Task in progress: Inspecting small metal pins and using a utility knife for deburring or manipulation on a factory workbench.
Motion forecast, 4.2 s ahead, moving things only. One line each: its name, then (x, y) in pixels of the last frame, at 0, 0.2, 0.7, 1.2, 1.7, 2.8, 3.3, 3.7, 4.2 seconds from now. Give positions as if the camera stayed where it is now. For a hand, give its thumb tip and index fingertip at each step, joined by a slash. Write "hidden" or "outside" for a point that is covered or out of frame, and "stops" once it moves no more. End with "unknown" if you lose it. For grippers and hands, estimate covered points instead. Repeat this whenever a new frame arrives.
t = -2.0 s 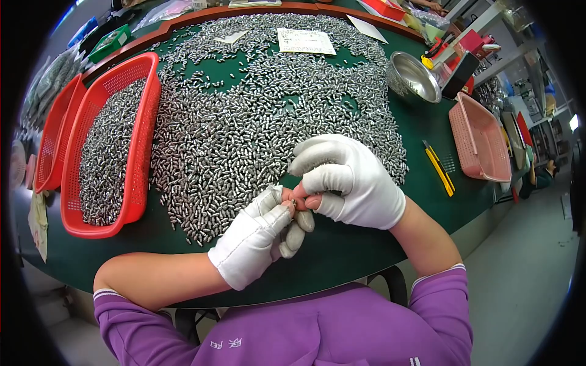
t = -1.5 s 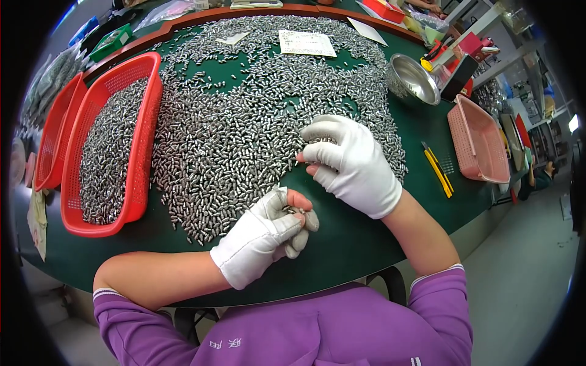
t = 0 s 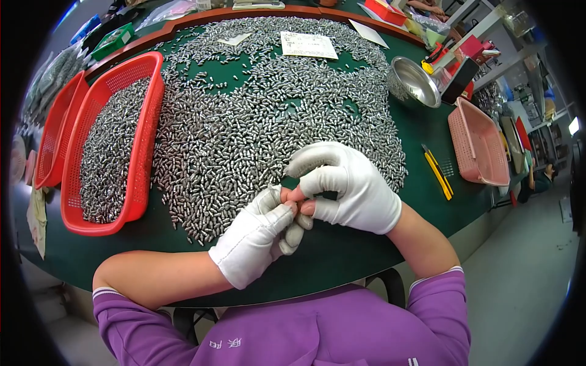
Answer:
small metal pin: hidden hidden hidden hidden hidden (295, 212) (290, 207) (291, 205) (305, 226)
left hand: (292, 199)/(297, 203) (301, 209)/(303, 206) (301, 211)/(307, 204) (295, 201)/(301, 207) (303, 209)/(304, 209) (293, 206)/(296, 205) (290, 207)/(293, 202) (288, 206)/(290, 201) (306, 226)/(307, 224)
right hand: (306, 205)/(303, 192) (309, 182)/(305, 168) (306, 179)/(307, 169) (304, 205)/(310, 187) (304, 198)/(308, 184) (301, 220)/(302, 207) (309, 181)/(312, 171) (407, 67)/(440, 46) (435, 78)/(456, 89)

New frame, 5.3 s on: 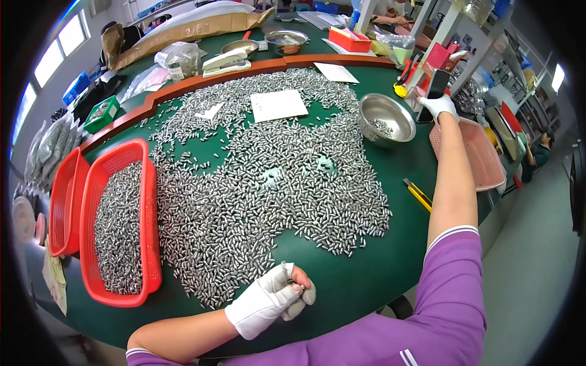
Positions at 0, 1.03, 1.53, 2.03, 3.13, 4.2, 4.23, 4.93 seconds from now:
yellow utility knife: (418, 195) (418, 195) (418, 195) (418, 195) (418, 195) (452, 251) (454, 251) (309, 325)
small metal pin: (301, 287) (301, 288) (301, 286) (297, 275) hidden (277, 314) (278, 314) (286, 318)
left hand: (301, 285)/(305, 285) (300, 285)/(304, 286) (303, 284)/(303, 283) (299, 275)/(303, 271) (95, 220)/(94, 215) (263, 314)/(264, 318) (264, 313)/(265, 318) (275, 319)/(272, 324)
right hand: (418, 99)/(441, 99) (419, 99)/(440, 98) (427, 88)/(449, 91) (378, 133)/(377, 108) (414, 236)/(424, 220) (452, 258)/(465, 238) (452, 260)/(467, 239) (339, 342)/(320, 323)

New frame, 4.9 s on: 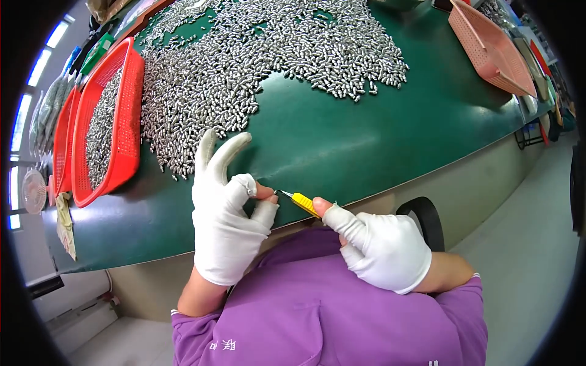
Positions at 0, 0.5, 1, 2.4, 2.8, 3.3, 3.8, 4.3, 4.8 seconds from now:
yellow utility knife: (306, 204) (304, 203) (460, 84) (463, 81) (463, 81) (463, 81) (463, 81) (463, 81) (460, 74)
small metal pin: hidden hidden hidden (249, 130) (247, 128) (243, 126) (232, 117) (206, 108) (266, 176)
left hand: (264, 196)/(256, 198) (260, 197)/(253, 198) (221, 156)/(217, 148) (243, 124)/(253, 126) (238, 118)/(244, 129) (233, 118)/(244, 127) (225, 108)/(234, 119) (202, 110)/(195, 105) (258, 179)/(253, 176)
right hand: (348, 238)/(321, 199) (353, 241)/(320, 195) (461, 121)/(462, 77) (257, 132)/(254, 118) (258, 125)/(253, 113) (265, 91)/(266, 86) (299, 34)/(303, 24) (304, 17)/(315, 3) (465, 86)/(473, 86)

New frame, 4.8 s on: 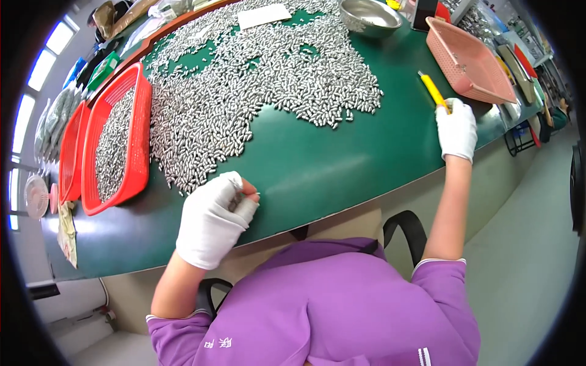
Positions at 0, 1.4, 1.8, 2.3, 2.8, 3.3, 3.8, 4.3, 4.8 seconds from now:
yellow utility knife: (434, 92) (273, 214) (329, 140) (369, 106) (402, 78) stops
small metal pin: (258, 195) (258, 208) hidden hidden hidden hidden hidden hidden hidden
left hand: (251, 198)/(247, 195) (253, 214)/(248, 211) (244, 204)/(240, 203) (217, 123)/(215, 123) (219, 135)/(229, 128) (241, 144)/(247, 148) (236, 139)/(243, 151) stops
right hand: (440, 103)/(448, 102) (320, 248)/(289, 211) (376, 180)/(354, 134) (367, 96)/(362, 83) (268, 115)/(272, 110) (249, 146)/(246, 135) (252, 142)/(241, 130) (250, 145)/(243, 133) (252, 146)/(247, 133)

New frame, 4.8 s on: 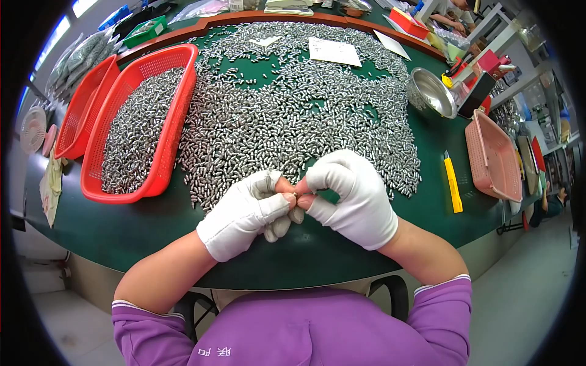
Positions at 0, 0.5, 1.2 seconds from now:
left hand: (292, 191)/(291, 202) (293, 190)/(294, 198) (279, 182)/(287, 175)
right hand: (303, 200)/(307, 190) (304, 201)/(306, 190) (320, 171)/(320, 166)

